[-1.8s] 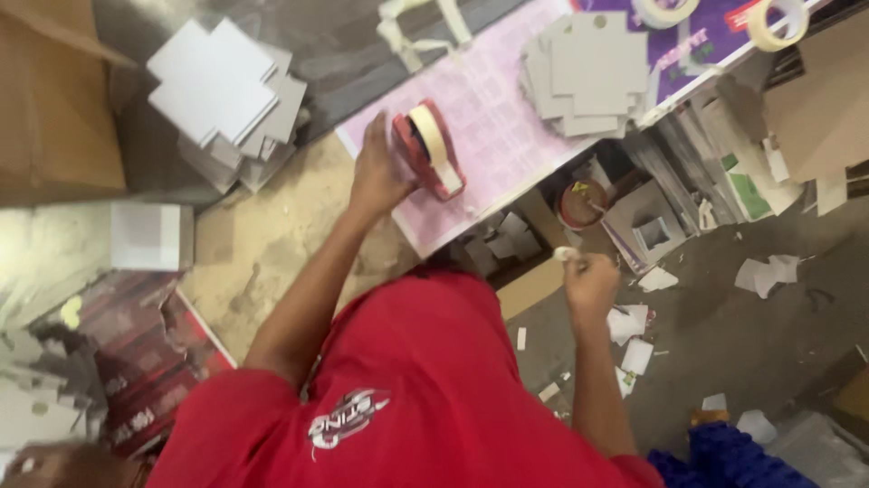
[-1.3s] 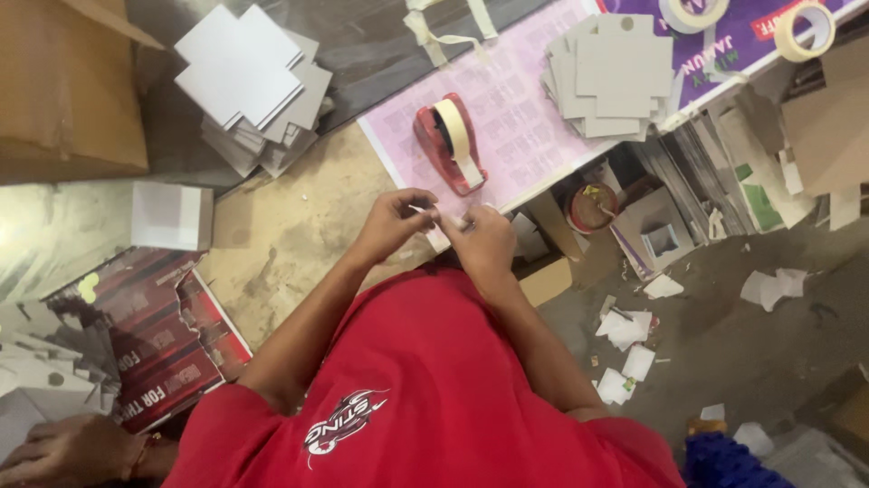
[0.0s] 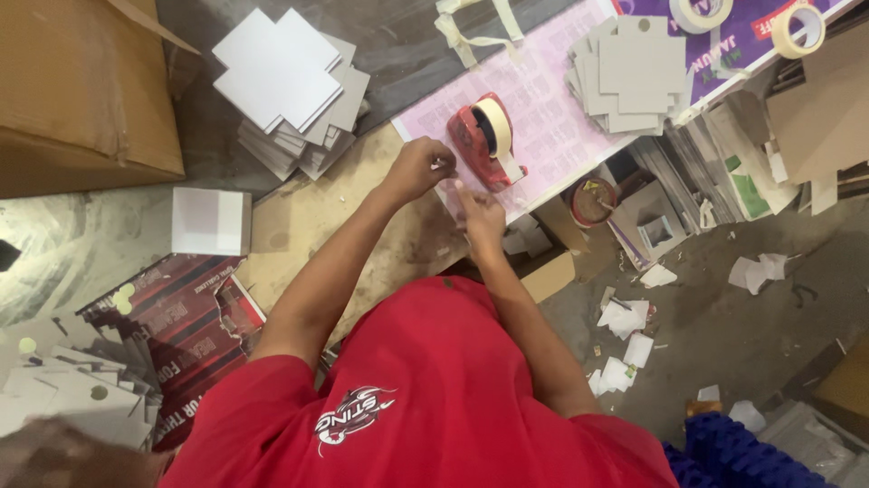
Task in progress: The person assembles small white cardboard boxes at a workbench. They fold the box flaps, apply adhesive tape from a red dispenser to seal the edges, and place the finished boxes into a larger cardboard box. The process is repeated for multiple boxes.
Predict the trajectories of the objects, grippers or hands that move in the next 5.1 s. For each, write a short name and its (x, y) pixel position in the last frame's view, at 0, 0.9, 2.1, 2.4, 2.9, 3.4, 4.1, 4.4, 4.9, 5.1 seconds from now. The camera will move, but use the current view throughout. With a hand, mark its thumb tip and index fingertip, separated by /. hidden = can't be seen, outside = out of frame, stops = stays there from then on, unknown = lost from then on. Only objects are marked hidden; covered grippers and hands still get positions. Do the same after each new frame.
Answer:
strip of masking tape: hidden hidden hidden hidden hidden hidden hidden hidden (549, 178) (586, 203)
left hand: (454, 171)/(454, 163) (450, 159)/(459, 158) (449, 142)/(443, 122) (446, 139)/(436, 119) (454, 133)/(438, 129) (492, 202)/(483, 167) (513, 174)/(521, 120) (525, 150)/(564, 106) (516, 137)/(552, 93) (512, 140)/(547, 97)
right hand: (458, 178)/(458, 190) (477, 186)/(482, 187) (476, 173)/(517, 180) (476, 174)/(508, 185) (482, 196)/(532, 173) (499, 201)/(544, 174) (562, 170)/(554, 172) (560, 162)/(551, 177) (566, 202)/(566, 203) (592, 208)/(597, 211)

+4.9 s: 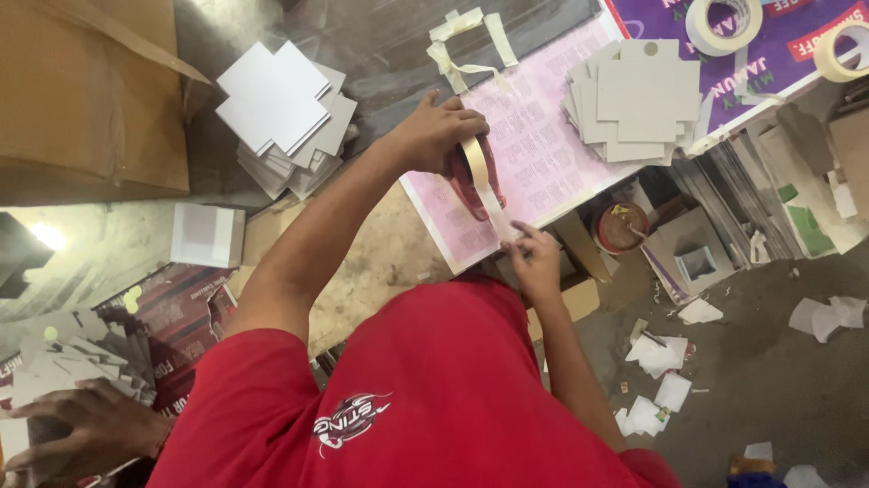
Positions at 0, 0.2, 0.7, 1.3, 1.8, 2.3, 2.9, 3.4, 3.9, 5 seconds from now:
strip of masking tape: (496, 216) (544, 242) (556, 202) (562, 118) (543, 123) (545, 124) (546, 118) (531, 148) hidden hidden
left hand: (449, 176)/(483, 133) (447, 178)/(481, 136) (542, 218)/(588, 169) (560, 103)/(570, 92) (546, 93)/(550, 94) (543, 103)/(555, 90) (540, 96)/(547, 88) (524, 115)/(514, 100) (476, 93)/(484, 120) (578, 215)/(605, 171)
right hand: (512, 242)/(515, 242) (551, 247)/(557, 250) (554, 196)/(553, 211) (562, 131)/(554, 138) (543, 134)/(555, 133) (539, 136)/(552, 138) (540, 118)/(555, 122) (536, 173)/(548, 170) (488, 190)/(485, 202) (572, 190)/(575, 209)

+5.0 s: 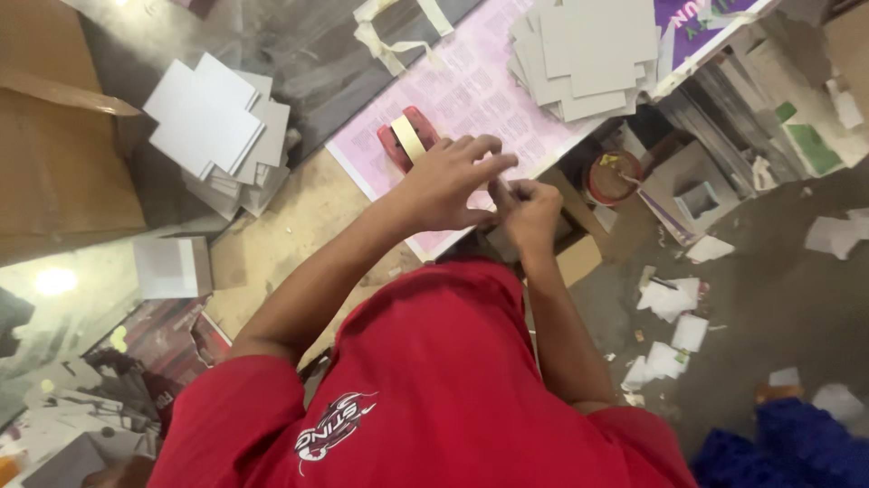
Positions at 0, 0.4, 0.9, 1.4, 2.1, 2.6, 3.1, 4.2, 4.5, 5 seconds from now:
strip of masking tape: (501, 187) (494, 117) (493, 78) (476, 86) (479, 96) (475, 104) (467, 136) hidden hidden hidden
strip of masking tape: hidden hidden hidden hidden hidden hidden hidden (470, 240) (470, 174) (476, 95)
left hand: (489, 212)/(506, 162) (492, 111)/(504, 102) (485, 51)/(486, 52) (467, 71)/(467, 50) (465, 60)/(461, 44) (451, 46)/(447, 46) (445, 59)/(441, 85) (406, 165)/(373, 119) (463, 197)/(481, 158) (464, 74)/(469, 62)
right hand: (493, 178)/(502, 197) (499, 119)/(499, 148) (497, 93)/(493, 101) (487, 101)/(485, 97) (493, 115)/(483, 105) (496, 121)/(485, 104) (485, 170)/(481, 165) (477, 239)/(488, 249) (458, 161)/(481, 191) (483, 113)/(476, 125)

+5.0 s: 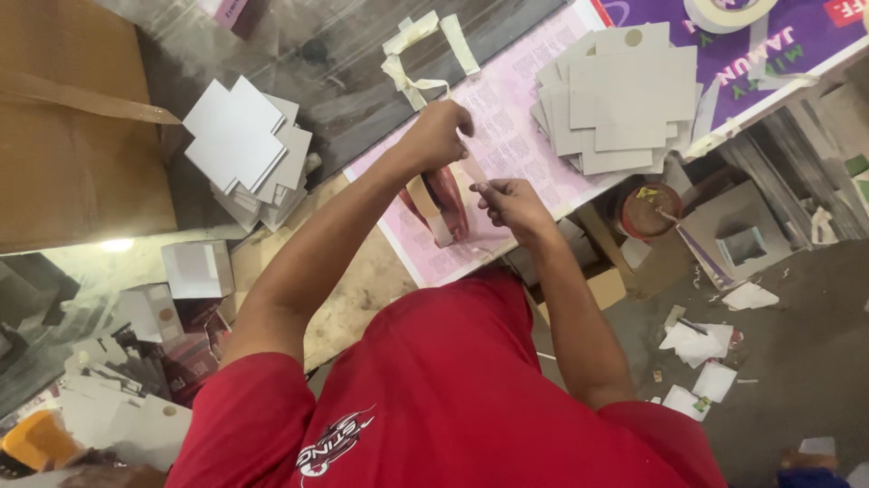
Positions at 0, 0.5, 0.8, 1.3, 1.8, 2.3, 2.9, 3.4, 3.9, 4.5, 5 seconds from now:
strip of masking tape: (472, 167) (474, 154) (474, 146) (464, 159) (467, 159) (468, 156) hidden hidden hidden hidden hidden
strip of masking tape: hidden hidden hidden hidden hidden hidden hidden (435, 245) (519, 295) (410, 297) (373, 267)
left hand: (460, 147)/(467, 136) (471, 135)/(472, 127) (467, 126)/(467, 119) (452, 141)/(456, 129) (460, 122)/(464, 123) (453, 123)/(451, 110) (412, 145)/(419, 163) (309, 188)/(362, 201) (301, 191)/(349, 210) (290, 377)/(271, 356) (274, 298)/(275, 290)
right hand: (478, 185)/(472, 192) (479, 170)/(473, 179) (482, 169)/(471, 166) (473, 166)/(484, 161) (471, 168)/(488, 171) (469, 194)/(472, 153) (432, 242)/(432, 234) (391, 297)/(393, 308) (480, 325)/(494, 326) (339, 332)/(357, 333) (323, 317)/(333, 310)

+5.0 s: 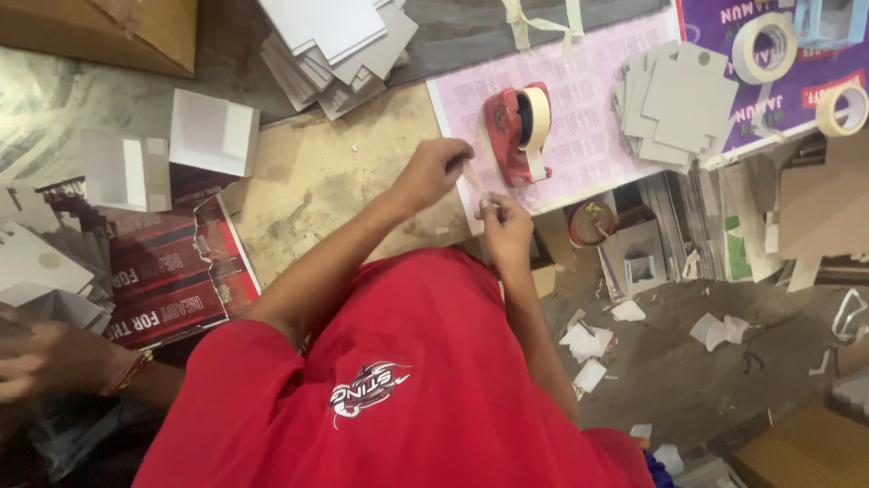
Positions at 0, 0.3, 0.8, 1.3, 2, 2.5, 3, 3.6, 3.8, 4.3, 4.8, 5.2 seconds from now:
strip of masking tape: (472, 180) (483, 157) (479, 135) (480, 130) (491, 158) (494, 145) (494, 145) (494, 145) (494, 145) (494, 145) (494, 145) hidden
strip of masking tape: hidden hidden hidden hidden hidden hidden (552, 178) (604, 254) (604, 264) (550, 232) (487, 214) (485, 180)
left hand: (462, 160)/(471, 151) (470, 131)/(485, 122) (478, 108)/(484, 106) (485, 104)/(490, 108) (499, 132)/(498, 99) (528, 213)/(529, 200) (564, 191)/(540, 111) (578, 187)/(543, 111) (585, 227)/(566, 157) (572, 250)/(597, 227) (508, 222)/(522, 212) (506, 159)/(511, 154)
right hand: (482, 201)/(485, 198) (489, 175)/(499, 166) (489, 164)/(487, 144) (488, 153)/(487, 143) (507, 200)/(511, 178) (577, 155)/(572, 164) (588, 200)/(572, 205) (627, 258)/(631, 269) (637, 269)/(640, 278) (573, 237)/(570, 256) (515, 225)/(524, 255) (504, 199)/(511, 188)

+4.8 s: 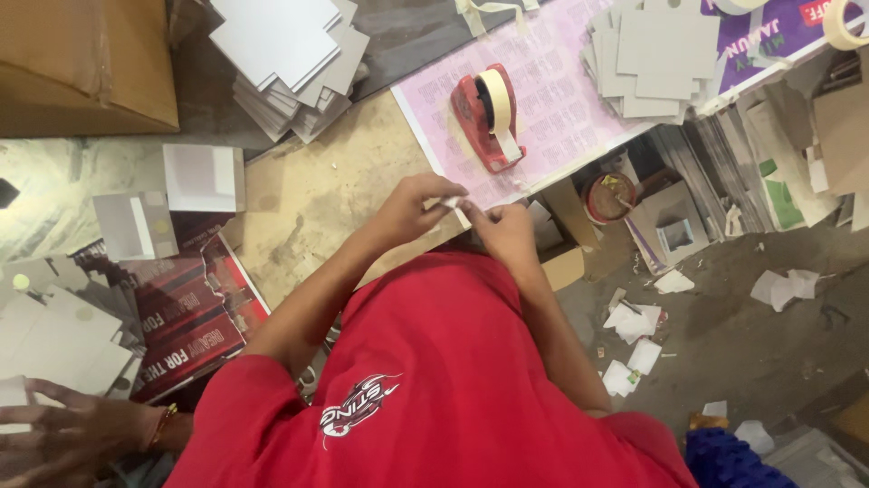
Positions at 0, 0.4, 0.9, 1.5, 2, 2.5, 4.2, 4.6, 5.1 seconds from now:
strip of masking tape: (455, 203) (451, 171) (451, 137) (459, 144) (462, 139) (470, 144) stops
left hand: (453, 205)/(463, 192) (448, 145)/(452, 138) (440, 111)/(444, 107) (453, 117)/(453, 112) (448, 106)/(429, 88) (494, 233)/(489, 213) (477, 195)/(480, 163) (478, 130)/(508, 74) (484, 114)/(524, 77)
right hand: (466, 207)/(484, 235) (456, 185)/(464, 172) (455, 163)/(449, 152) (468, 165)/(464, 147) (479, 189)/(480, 169) (524, 294)/(489, 282) (788, 405)/(741, 421) (526, 142)/(524, 135) (553, 152)/(546, 157)

